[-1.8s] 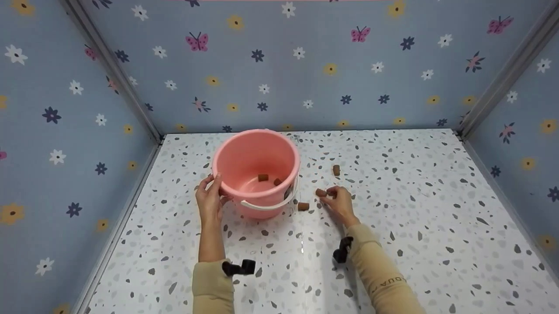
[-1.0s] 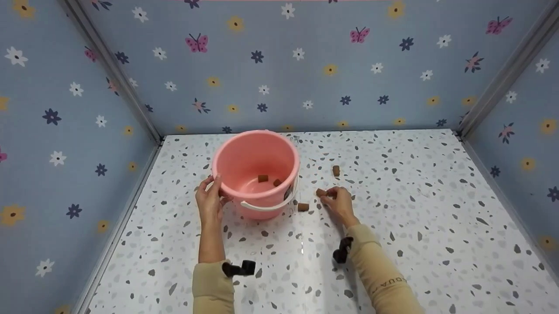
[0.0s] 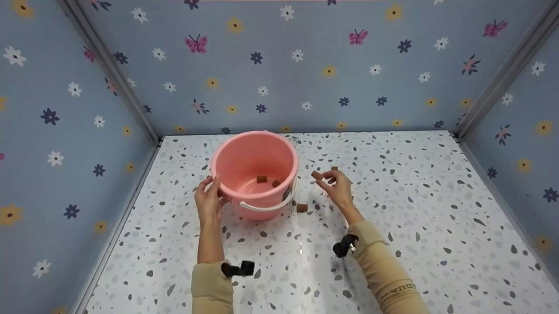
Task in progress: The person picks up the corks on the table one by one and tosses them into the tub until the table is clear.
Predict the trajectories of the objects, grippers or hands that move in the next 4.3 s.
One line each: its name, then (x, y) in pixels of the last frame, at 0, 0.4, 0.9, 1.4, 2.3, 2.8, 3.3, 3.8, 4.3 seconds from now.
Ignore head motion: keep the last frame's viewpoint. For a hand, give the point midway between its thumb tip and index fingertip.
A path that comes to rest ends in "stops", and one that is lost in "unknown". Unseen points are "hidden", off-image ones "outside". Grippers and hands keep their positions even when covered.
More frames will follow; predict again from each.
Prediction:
brown cork: (317, 175) (312, 166) (301, 160) (286, 158) (270, 173) (245, 191) stops
right hand: (313, 174) (308, 166) (297, 160) (282, 157) (265, 155) (270, 155) (280, 156) (293, 162) (298, 175)

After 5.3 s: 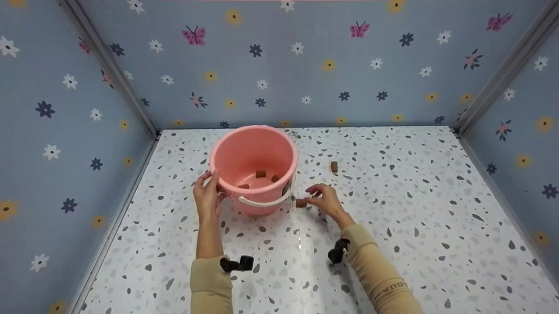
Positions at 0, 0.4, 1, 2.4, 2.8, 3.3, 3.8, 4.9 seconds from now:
brown cork: (300, 203) (301, 203) (300, 203) (306, 195) (307, 191) (306, 185) (300, 178) (263, 158)
right hand: (299, 191) (298, 196) (298, 199) (304, 193) (305, 189) (304, 183) (298, 176) (264, 155)

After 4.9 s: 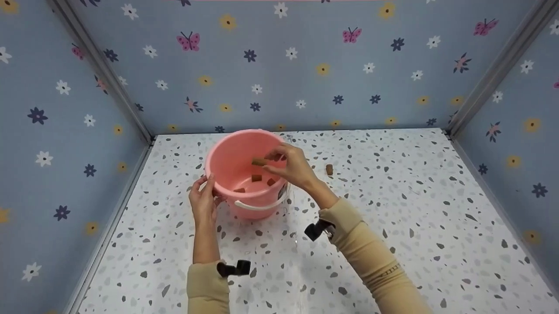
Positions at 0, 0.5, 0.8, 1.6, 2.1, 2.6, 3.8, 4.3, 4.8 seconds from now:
brown cork: (259, 162) (256, 189) hidden hidden hidden hidden hidden hidden hidden
right hand: (259, 159) (255, 155) (260, 150) (283, 141) (305, 144) (321, 155) (323, 165) (323, 166) (322, 170)

